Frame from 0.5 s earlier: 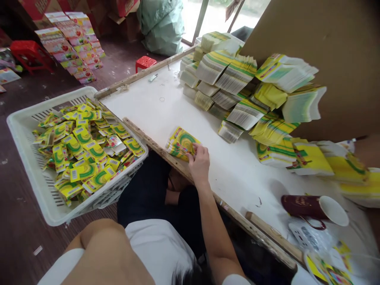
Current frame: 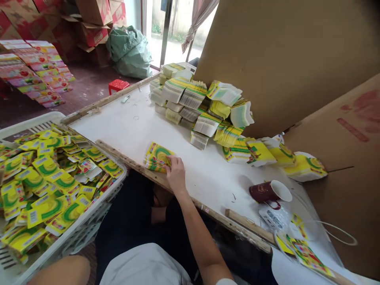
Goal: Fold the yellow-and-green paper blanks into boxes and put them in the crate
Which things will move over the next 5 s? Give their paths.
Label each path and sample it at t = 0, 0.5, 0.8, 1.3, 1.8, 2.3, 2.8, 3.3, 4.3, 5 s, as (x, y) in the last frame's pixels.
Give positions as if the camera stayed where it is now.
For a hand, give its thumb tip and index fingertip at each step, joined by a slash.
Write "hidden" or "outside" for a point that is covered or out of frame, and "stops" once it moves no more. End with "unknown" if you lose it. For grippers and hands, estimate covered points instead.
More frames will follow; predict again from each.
yellow-and-green paper box: (163, 156) (163, 152) (125, 179) (113, 185) (141, 179) (141, 196) (133, 197) (134, 193) hidden hidden
yellow-and-green paper box: hidden hidden (160, 156) (160, 156) (160, 156) (160, 156) (160, 156) (160, 156) (161, 155) (112, 197)
right hand: (166, 165)/(165, 158) (167, 164)/(170, 154) (138, 190)/(142, 180) (122, 203)/(129, 188) (152, 182)/(142, 185) (142, 187)/(139, 174) (133, 204)/(130, 183) (144, 203)/(135, 192) (165, 162)/(167, 156) (114, 230)/(124, 201)

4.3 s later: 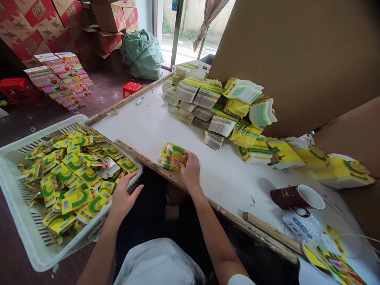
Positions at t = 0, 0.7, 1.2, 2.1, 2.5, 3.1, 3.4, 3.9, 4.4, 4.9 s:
yellow-and-green paper box: (178, 154) (137, 191) (138, 183) (163, 192) (155, 194) (154, 194) (142, 179) hidden hidden hidden
yellow-and-green paper box: hidden (178, 157) (178, 157) (178, 157) (178, 157) (178, 157) (178, 157) (177, 157) (148, 181) (149, 185)
left hand: (142, 184)/(137, 173) (125, 183)/(138, 179) (117, 183)/(138, 180) (162, 203)/(158, 180) (161, 204)/(157, 183) (158, 202)/(154, 185) (143, 185)/(133, 172) (148, 187)/(141, 174) (154, 188)/(154, 176) (141, 185)/(147, 180)
right hand: (180, 161)/(182, 155) (136, 221)/(144, 196) (143, 197)/(147, 192) (162, 188)/(166, 170) (155, 201)/(152, 176) (161, 197)/(154, 194) (161, 182)/(167, 161) (180, 165)/(182, 156) (158, 189)/(164, 175) (158, 193)/(154, 187)

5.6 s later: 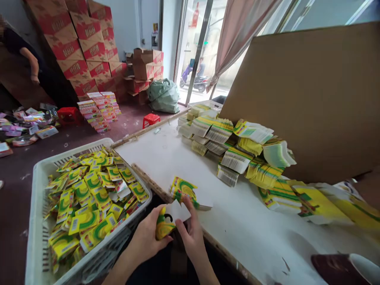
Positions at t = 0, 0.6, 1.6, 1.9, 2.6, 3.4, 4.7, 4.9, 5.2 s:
yellow-and-green paper box: (170, 219) (162, 227) (162, 220) (115, 194) stops
yellow-and-green paper box: (189, 190) (189, 190) (189, 190) (189, 190) (186, 189) (150, 213) (176, 223) (182, 224) (185, 225)
left hand: (167, 237)/(167, 208) (164, 239)/(162, 206) (161, 230)/(163, 212) (130, 201)/(114, 189) (160, 227)/(161, 215) (149, 204)/(157, 203) (178, 248)/(171, 209) (182, 250)/(175, 208) (178, 246)/(177, 214)
right hand: (176, 220)/(184, 199) (164, 233)/(159, 215) (166, 226)/(163, 208) (189, 196)/(188, 186) (190, 194)/(192, 190) (156, 229)/(158, 216) (182, 217)/(176, 202) (183, 215)/(175, 206) (182, 213)/(175, 203)

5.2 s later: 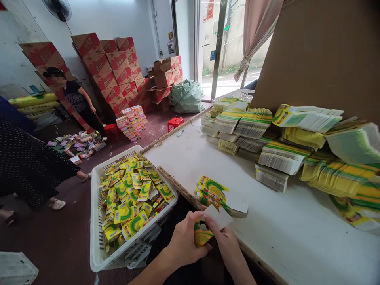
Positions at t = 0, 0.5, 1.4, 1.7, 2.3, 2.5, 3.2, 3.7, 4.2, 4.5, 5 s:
yellow-and-green paper box: (208, 226) (198, 223) hidden hidden hidden hidden hidden hidden hidden hidden hidden
yellow-and-green paper box: (217, 192) (217, 192) (217, 192) (212, 188) (200, 195) (173, 208) (197, 204) (202, 219) (194, 223) (194, 216) (193, 214)
left hand: (207, 250)/(204, 216) (199, 241)/(193, 208) (155, 197)/(145, 184) (177, 209)/(174, 197) (192, 219)/(189, 199) (169, 199)/(181, 200) (175, 213)/(176, 187) (209, 246)/(201, 207) (204, 243)/(200, 207) (197, 233)/(195, 212) (195, 229)/(193, 207)
right hand: (207, 215)/(202, 205) (203, 227)/(196, 211) (220, 201)/(220, 193) (223, 202)/(219, 195) (209, 212)/(210, 196) (182, 233)/(183, 210) (216, 216)/(205, 209) (209, 220)/(206, 202) (201, 232)/(195, 209) (203, 227)/(195, 211) (198, 223)/(198, 204)

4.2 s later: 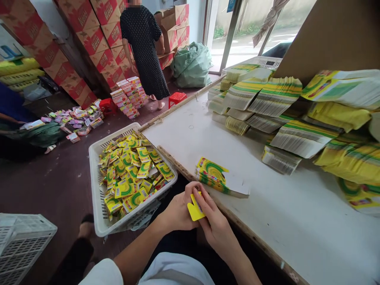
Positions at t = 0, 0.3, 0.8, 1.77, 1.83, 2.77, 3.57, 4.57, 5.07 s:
yellow-and-green paper box: (195, 207) (196, 199) (194, 197) hidden hidden hidden hidden hidden hidden
yellow-and-green paper box: (218, 173) (218, 173) (218, 173) (212, 172) (208, 173) (185, 192) (201, 200) (190, 202) (156, 169)
left hand: (203, 220)/(201, 188) (196, 211)/(195, 192) (194, 207)/(193, 187) (199, 210)/(197, 190) (201, 210)/(197, 187) (178, 193)/(190, 188) (199, 215)/(197, 188) (194, 211)/(192, 195) (163, 178)/(151, 165)
right hand: (200, 212)/(196, 191) (202, 207)/(196, 192) (198, 203)/(199, 185) (222, 186)/(221, 173) (216, 189)/(216, 175) (190, 209)/(191, 197) (212, 202)/(221, 181) (200, 212)/(191, 201) (211, 182)/(215, 167)

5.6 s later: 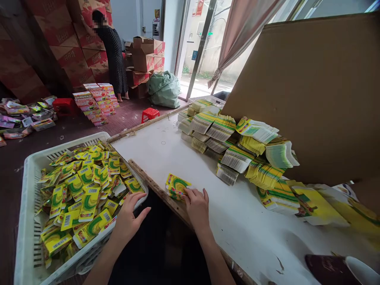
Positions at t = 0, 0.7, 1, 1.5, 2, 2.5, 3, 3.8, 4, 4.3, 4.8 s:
yellow-and-green paper box: (180, 186) (161, 201) (141, 211) (154, 222) (149, 212) (170, 211) (173, 229) (163, 219) (165, 223) (141, 193) hidden
left hand: (148, 206)/(146, 195) (162, 216)/(162, 197) (139, 199)/(145, 203) (155, 219)/(162, 206) (150, 212)/(153, 205) (146, 223)/(150, 190) (171, 244)/(173, 212) (163, 230)/(162, 212) (167, 236)/(166, 214) (145, 203)/(136, 186) (151, 206)/(150, 195)
right hand: (187, 193)/(182, 189) (169, 208)/(175, 200) (148, 232)/(153, 217) (157, 222)/(166, 215) (147, 236)/(155, 217) (185, 216)/(173, 212) (176, 223)/(167, 204) (171, 227)/(164, 216) (169, 233)/(164, 227) (175, 205)/(181, 188) (187, 191)/(187, 187)

